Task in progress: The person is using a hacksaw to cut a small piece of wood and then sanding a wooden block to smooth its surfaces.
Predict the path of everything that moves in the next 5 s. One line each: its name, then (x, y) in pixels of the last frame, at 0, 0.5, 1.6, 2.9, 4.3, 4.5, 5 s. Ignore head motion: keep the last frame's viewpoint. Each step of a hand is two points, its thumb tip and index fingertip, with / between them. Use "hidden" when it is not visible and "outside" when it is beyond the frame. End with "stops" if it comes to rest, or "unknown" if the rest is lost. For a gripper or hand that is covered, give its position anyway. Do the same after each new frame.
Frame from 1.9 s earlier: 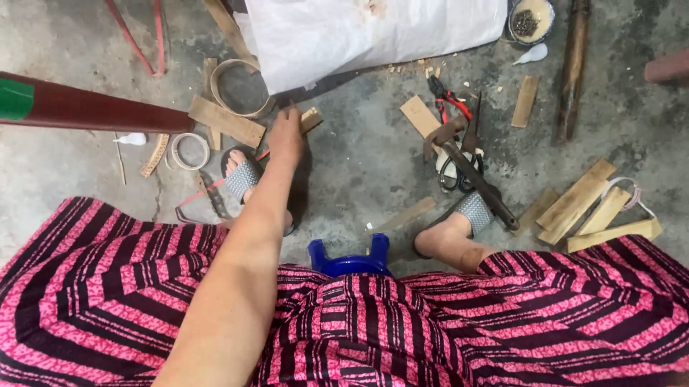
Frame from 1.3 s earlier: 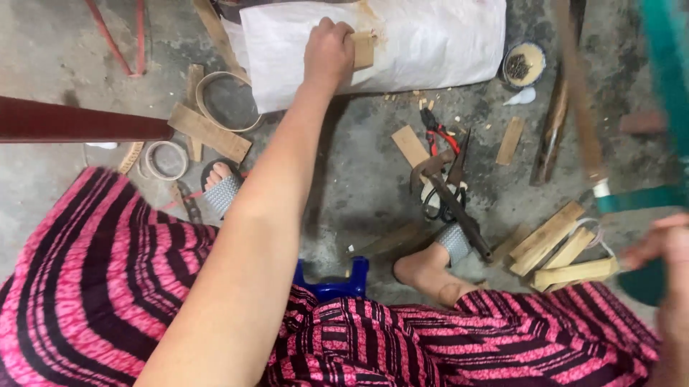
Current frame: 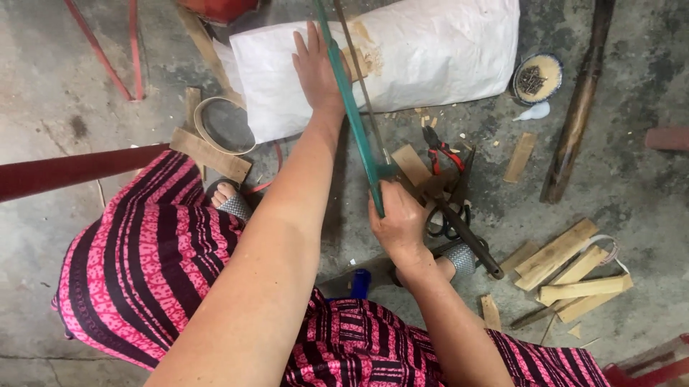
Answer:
green-framed hacksaw: (353, 91) (348, 81) (340, 71) (351, 70) (337, 68) (343, 84) (339, 72)
small wooden block: (346, 65) (351, 67) (355, 58) (356, 76) (357, 70) (363, 71) (358, 63)
left hand: (337, 54)/(321, 24) (339, 46)/(323, 26) (338, 44)/(330, 16) (347, 61)/(336, 36) (346, 58)/(333, 36) (350, 64)/(335, 35) (345, 48)/(335, 30)
right hand: (375, 194)/(377, 186) (365, 192)/(368, 183) (353, 167)/(359, 159) (360, 171)/(364, 164) (351, 157)/(357, 158) (359, 194)/(365, 191) (356, 161)/(364, 163)

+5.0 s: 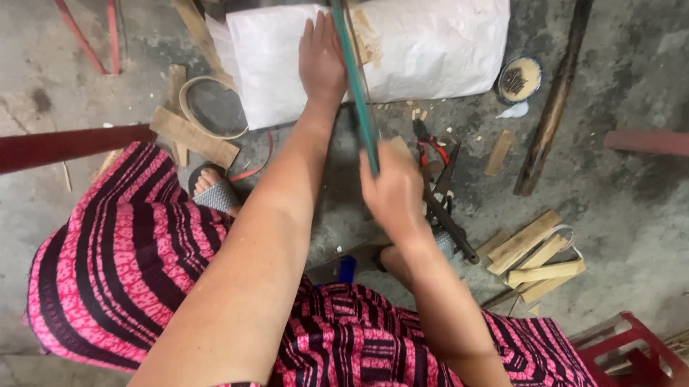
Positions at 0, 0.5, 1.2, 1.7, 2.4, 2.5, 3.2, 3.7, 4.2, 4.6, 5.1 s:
green-framed hacksaw: (352, 62) (352, 68) (395, 86) (413, 104) (400, 91) (402, 90) (386, 68) (388, 76) (379, 54) (366, 27) (383, 71)
small wooden block: (353, 52) (352, 50) (353, 45) (367, 55) (362, 54) (363, 52) (367, 52) (369, 46) (373, 38) (363, 41) (358, 45)
left hand: (340, 34)/(330, 14) (338, 40)/(326, 14) (338, 55)/(343, 28) (346, 61)/(350, 54) (345, 57)/(346, 58) (343, 60)/(345, 59) (345, 60)/(347, 59) (345, 59)/(350, 56) (353, 45)/(357, 43) (344, 48)/(348, 52) (348, 45)/(344, 48)
right hand: (364, 156)/(372, 158) (366, 173)/(375, 173) (406, 190)/(401, 190) (426, 212)/(418, 210) (402, 185)/(397, 184) (402, 182)/(398, 180) (385, 153)/(385, 154) (389, 173)/(394, 153) (390, 179)/(388, 185) (382, 153)/(382, 164) (388, 192)/(383, 192)

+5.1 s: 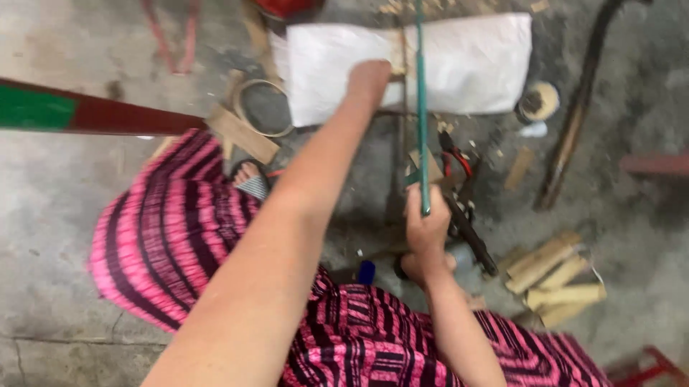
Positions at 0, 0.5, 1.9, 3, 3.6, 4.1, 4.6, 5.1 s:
green-framed hacksaw: (418, 86) (418, 106) (429, 90) (416, 105) (416, 113) (412, 112) (418, 120) (429, 126)
small wooden block: (394, 74) (394, 81) (404, 102) (388, 76) (387, 82) (384, 81) (380, 73) (385, 84)
left hand: (385, 73)/(381, 76) (373, 86)/(375, 86) (390, 102)/(390, 102) (377, 76)/(376, 72) (373, 83)/(373, 80) (373, 79)/(371, 78) (363, 86)/(370, 62) (367, 89)/(370, 76)
right hand: (413, 194)/(408, 194) (414, 202)/(408, 204) (420, 160)/(415, 159) (406, 188)/(409, 182) (411, 203)/(411, 200) (403, 201)/(403, 198) (414, 209)/(413, 203) (421, 205)/(420, 202)

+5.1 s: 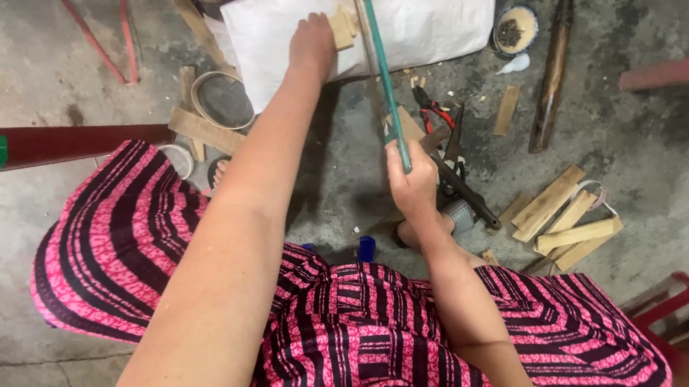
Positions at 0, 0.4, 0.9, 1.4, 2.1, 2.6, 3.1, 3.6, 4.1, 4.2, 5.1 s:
green-framed hacksaw: (380, 62) (357, 60) (358, 51) (353, 49) (346, 44) (331, 15) (331, 17) (338, 34) (335, 31) (342, 48) (361, 82)
small wooden block: (339, 31) (337, 33) (338, 33) (346, 39) (346, 42) (341, 45) (345, 43) (348, 38) stops
left hand: (322, 41)/(321, 26) (323, 44)/(316, 36) (330, 36)/(321, 26) (326, 50)/(328, 29) (322, 26)/(314, 2) (323, 25)/(313, 6) (325, 23)/(313, 5) (324, 23)/(316, 6) (332, 19)/(319, 4) (332, 18)/outside (330, 24)/(326, 1)
right hand: (391, 151)/(391, 149) (376, 155)/(377, 151) (372, 139)/(378, 139) (364, 131)/(369, 127) (362, 144)/(364, 136) (341, 97)/(344, 94) (343, 98)/(352, 99) (353, 121)/(357, 112) (351, 129)/(359, 123) (356, 152)/(362, 143) (385, 184)/(386, 181)

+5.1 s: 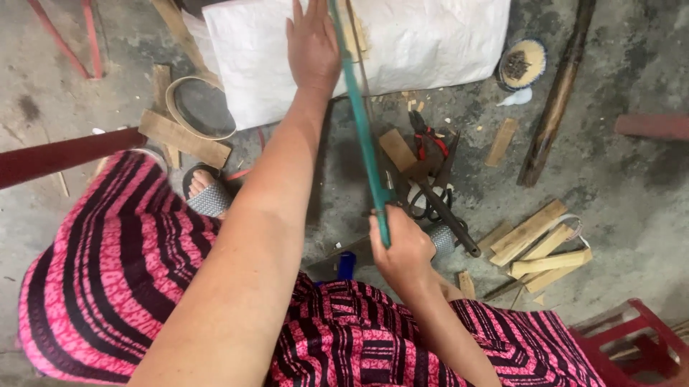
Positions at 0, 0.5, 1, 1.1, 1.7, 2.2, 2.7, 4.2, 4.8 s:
green-framed hacksaw: (361, 102) (353, 52) (351, 60) (352, 61) (349, 78) (340, 62) (363, 69) (371, 65) (390, 70)
small wooden block: (349, 35) (356, 40) (357, 39) (359, 43) (355, 41) (350, 41) (351, 49) (350, 40) (342, 26)
left hand: (329, 20)/outside (332, 19)/outside (334, 26)/outside (334, 25)/outside (329, 22)/outside (339, 24)/outside (330, 25)/outside (339, 17)/outside (323, 30)/(326, 19)
right hand: (378, 217)/(379, 213) (359, 153)/(362, 147) (359, 167)/(362, 157) (357, 164)/(359, 154) (350, 188)/(355, 175) (349, 156)/(355, 153) (366, 160)/(365, 159) (376, 149)/(374, 141) (394, 167)/(389, 158)

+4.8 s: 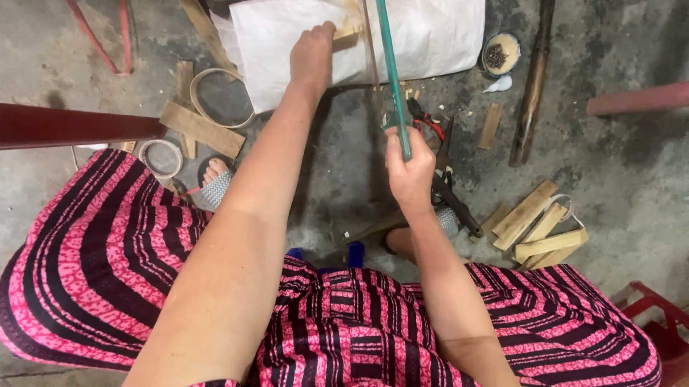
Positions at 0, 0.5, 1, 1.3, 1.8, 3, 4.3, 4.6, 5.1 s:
green-framed hacksaw: (385, 56) (375, 65) (360, 65) (366, 63) (373, 65) (365, 66) (397, 80) (373, 74) (375, 72)
left hand: (327, 42)/(330, 33) (331, 49)/(332, 49) (325, 35)/(324, 49) (340, 33)/(323, 42) (348, 33)/(334, 39) (324, 34)/(320, 34) (328, 53)/(330, 23) stops
right hand: (392, 142)/(388, 134) (382, 150)/(380, 142) (371, 166)/(375, 157) (373, 167)/(377, 157) (373, 163)/(379, 156) (370, 156)/(374, 156) (399, 160)/(395, 156) (382, 153)/(381, 148) (384, 148)/(386, 127)

